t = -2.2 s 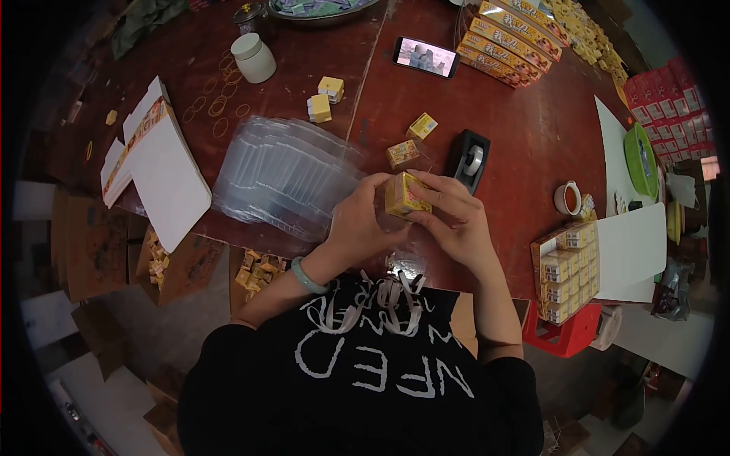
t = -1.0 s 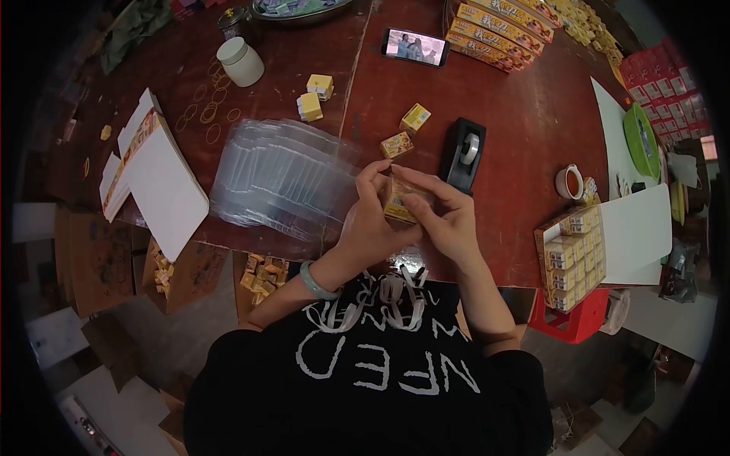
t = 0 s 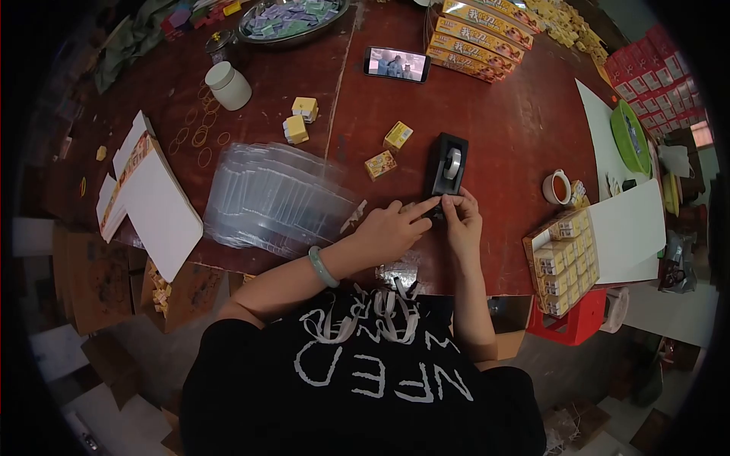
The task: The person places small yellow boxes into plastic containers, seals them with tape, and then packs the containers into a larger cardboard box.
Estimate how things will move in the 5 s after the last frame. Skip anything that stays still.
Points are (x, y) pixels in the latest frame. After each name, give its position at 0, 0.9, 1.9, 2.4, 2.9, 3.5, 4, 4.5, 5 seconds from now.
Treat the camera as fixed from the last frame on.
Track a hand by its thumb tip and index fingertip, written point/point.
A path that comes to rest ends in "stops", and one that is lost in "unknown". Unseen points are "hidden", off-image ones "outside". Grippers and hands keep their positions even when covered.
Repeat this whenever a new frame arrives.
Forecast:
clear plastic container: (398, 228) (415, 231) (438, 257) (407, 225) (403, 259) (405, 248) (369, 231) (383, 239) (388, 240)
small yellow box: (400, 227) (422, 229) (443, 255) (401, 208) (396, 257) (400, 255) (364, 241) (377, 246) (383, 245)
small yellow and white carton: (577, 187) (577, 187) (577, 187) (577, 187) (577, 187) hidden hidden (495, 196) (487, 209)
left hand: (415, 236)/(420, 227) (428, 247)/(426, 220) (452, 269)/(448, 228) (408, 220)/(401, 173) (408, 278)/(422, 224) (417, 275)/(409, 233) (389, 255)/(364, 217) (396, 263)/(380, 221) (403, 264)/(388, 222)
right hand: (444, 200)/(441, 200) (471, 227)/(468, 220) (450, 251)/(449, 213) (443, 252)/(421, 215) (434, 254)/(433, 249) (562, 158)/(570, 157) (568, 169)/(579, 170) (491, 211)/(500, 187) (483, 209)/(498, 196)

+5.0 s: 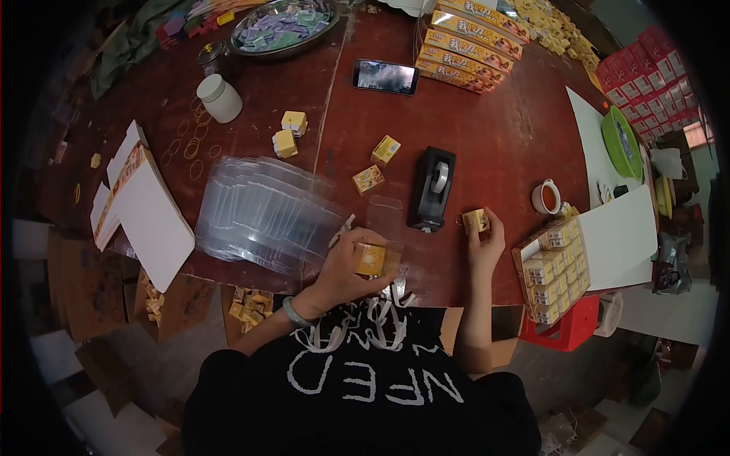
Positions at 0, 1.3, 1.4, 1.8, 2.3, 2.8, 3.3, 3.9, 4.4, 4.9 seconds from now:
clear plastic container: (375, 255) (373, 255) (373, 255) (372, 257) (371, 258) (372, 258) (377, 253) (395, 243) (392, 259) (388, 250)
small yellow and white carton: (476, 221) (479, 228) (479, 229) (480, 228) (481, 225) (479, 225) (486, 220) (390, 249) (387, 266) (382, 256)
left hand: (390, 278)/(374, 237) (388, 278)/(370, 239) (387, 277)/(370, 240) (387, 280)/(371, 241) (384, 278)/(370, 241) (384, 278)/(371, 242) (396, 271)/(378, 231) (411, 267)/(382, 217) (413, 267)/(394, 237) (412, 264)/(378, 207)
right hand: (471, 222)/(486, 209) (466, 235)/(484, 222) (465, 234)/(483, 222) (465, 233)/(483, 221) (467, 231)/(494, 215) (468, 232)/(486, 214) (480, 217)/(497, 202) (394, 261)/(419, 214) (400, 241)/(394, 220) (388, 263)/(389, 238)

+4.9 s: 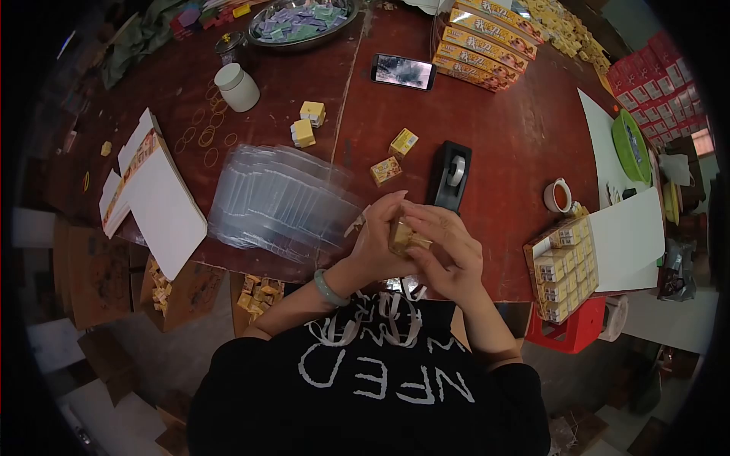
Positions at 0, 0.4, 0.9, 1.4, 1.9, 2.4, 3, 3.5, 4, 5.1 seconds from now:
clear plastic container: (408, 237) (405, 237) (424, 225) (427, 236) (429, 248) (432, 260) (445, 265) (439, 343) (550, 274) (557, 243)
small yellow box: hidden hidden hidden hidden hidden (416, 278) (432, 282) (493, 280) (537, 277) hidden
small yellow and white carton: (408, 237) (404, 237) (424, 222) (430, 231) (436, 241) (443, 251) (453, 259) (517, 266) (561, 271) hidden
left hand: (430, 254)/(399, 194) (433, 260)/(405, 198) (431, 247)/(431, 232) (414, 244)/(418, 241) (416, 244)/(419, 241) (455, 282)/(452, 235) (461, 276)/(463, 235) (455, 309)/(491, 276) (519, 279)/(524, 274) (501, 283)/(517, 268)
right hand: (408, 249)/(411, 224) (414, 251)/(411, 237) (472, 216)/(474, 214) (454, 208)/(451, 206) (443, 230)/(442, 230) (478, 247)/(471, 215) (465, 253)/(463, 208) (467, 360)/(447, 333) (568, 270)/(572, 234) (545, 243)/(575, 215)

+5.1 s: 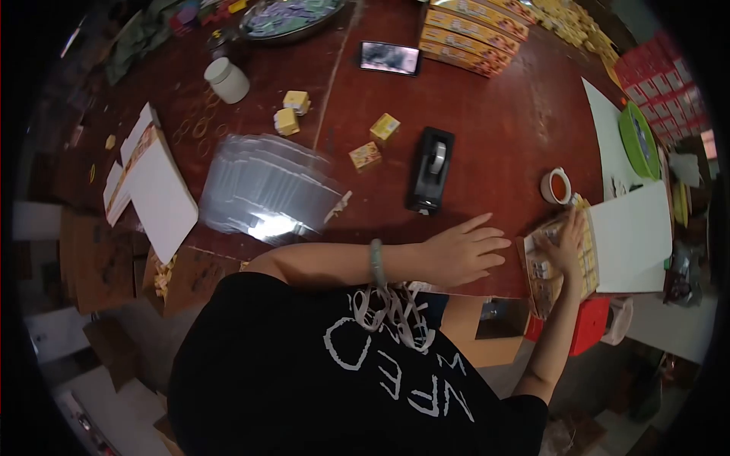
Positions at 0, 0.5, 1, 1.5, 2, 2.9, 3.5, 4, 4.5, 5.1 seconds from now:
clear plastic container: hidden (305, 192) (298, 199) (325, 222) (326, 204) (298, 183) (295, 195) (292, 199) (289, 205) (317, 195)
small yellow box: (365, 156) (365, 156) (365, 156) (365, 156) (365, 156) (365, 156) (365, 156) (358, 176) (351, 198) (327, 156)
small yellow and white carton: hidden hidden hidden hidden hidden (578, 134) (481, 181) (478, 175) stops
left hand: (483, 276)/(501, 260) (335, 218)/(281, 175) (324, 223)/(277, 177) (328, 245)/(327, 217) (342, 232)/(327, 183) (315, 195)/(288, 156) (317, 213)/(286, 175) (312, 213)/(281, 175) (306, 215)/(279, 179) (334, 209)/(303, 174)
right hand: (541, 237)/(574, 207) (314, 179)/(322, 168) (291, 183)/(305, 183) (337, 220)/(328, 197) (385, 195)/(403, 158) (580, 135)/(593, 125) (477, 188)/(490, 159) (362, 170)/(343, 143) (361, 183)/(367, 166) (329, 181)/(337, 141)

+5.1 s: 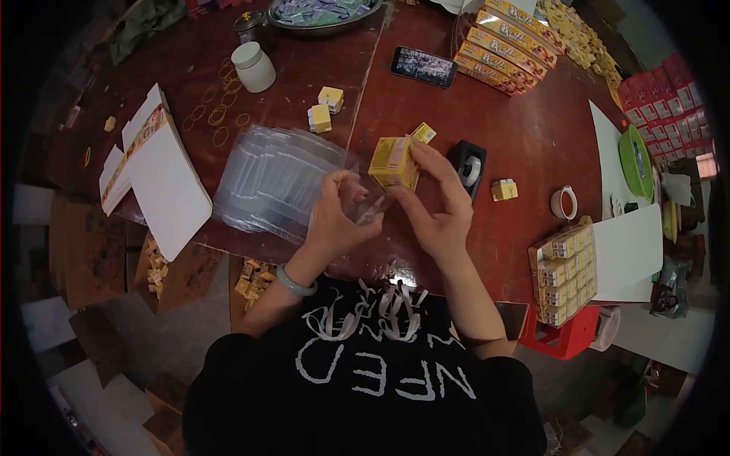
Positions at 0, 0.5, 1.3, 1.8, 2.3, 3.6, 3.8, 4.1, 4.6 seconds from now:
clear plastic container: (363, 199) (380, 199) (395, 211) (400, 213) (400, 213) (437, 235) (441, 238) (452, 247) (458, 253)
small yellow box: (395, 163) (388, 184) (394, 210) (399, 212) (399, 214) (438, 234) (443, 236) (452, 244) (459, 251)
left hand: (379, 215)/(351, 176) (396, 215)/(365, 172) (412, 229)/(388, 190) (422, 233)/(385, 171) (418, 230)/(387, 166) (430, 246)/(442, 234) (442, 249)/(449, 227) (456, 276)/(463, 230) (459, 281)/(466, 227)
right hand: (396, 189)/(414, 151) (399, 203)/(392, 171) (411, 191)/(401, 177) (393, 224)/(397, 195) (407, 207)/(400, 194) (452, 224)/(451, 223) (476, 234)/(475, 233) (497, 241)/(498, 214) (476, 249)/(471, 221)

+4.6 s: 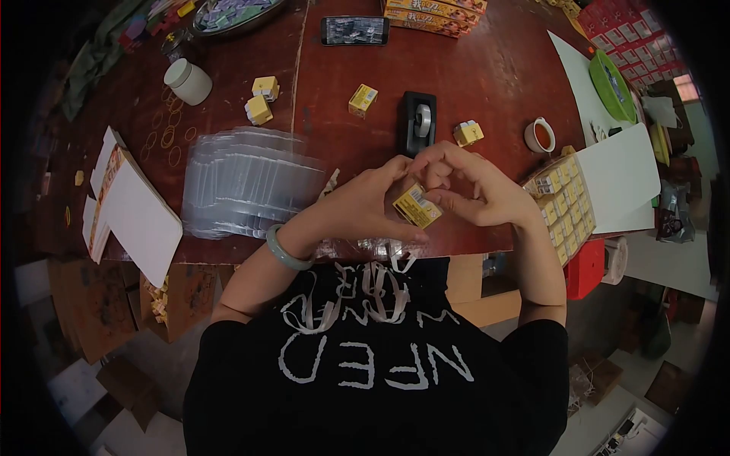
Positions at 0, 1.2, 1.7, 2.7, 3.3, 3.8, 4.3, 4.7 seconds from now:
clear plastic container: (413, 210) (371, 178) (385, 224) (376, 186) (383, 188) (373, 200) (376, 191) (373, 194)
small yellow box: (417, 207) (353, 166) (379, 226) (373, 194) hidden hidden hidden hidden
small yellow and white carton: (468, 133) (468, 133) (468, 133) (387, 166) (385, 189) (374, 200) (377, 191) (375, 193)
left hand: (422, 240)/(420, 180) (378, 185)/(326, 142) (401, 234)/(391, 198) (402, 198)/(366, 156) (407, 204)/(372, 165) (408, 211)/(367, 176) (403, 202)/(356, 157) (403, 211)/(361, 164)
right hand: (432, 201)/(415, 171) (414, 202)/(410, 187) (407, 194)/(416, 207) (390, 185)/(391, 153) (409, 179)/(394, 152) (381, 200)/(376, 169) (377, 211)/(369, 176) (381, 214)/(368, 184)

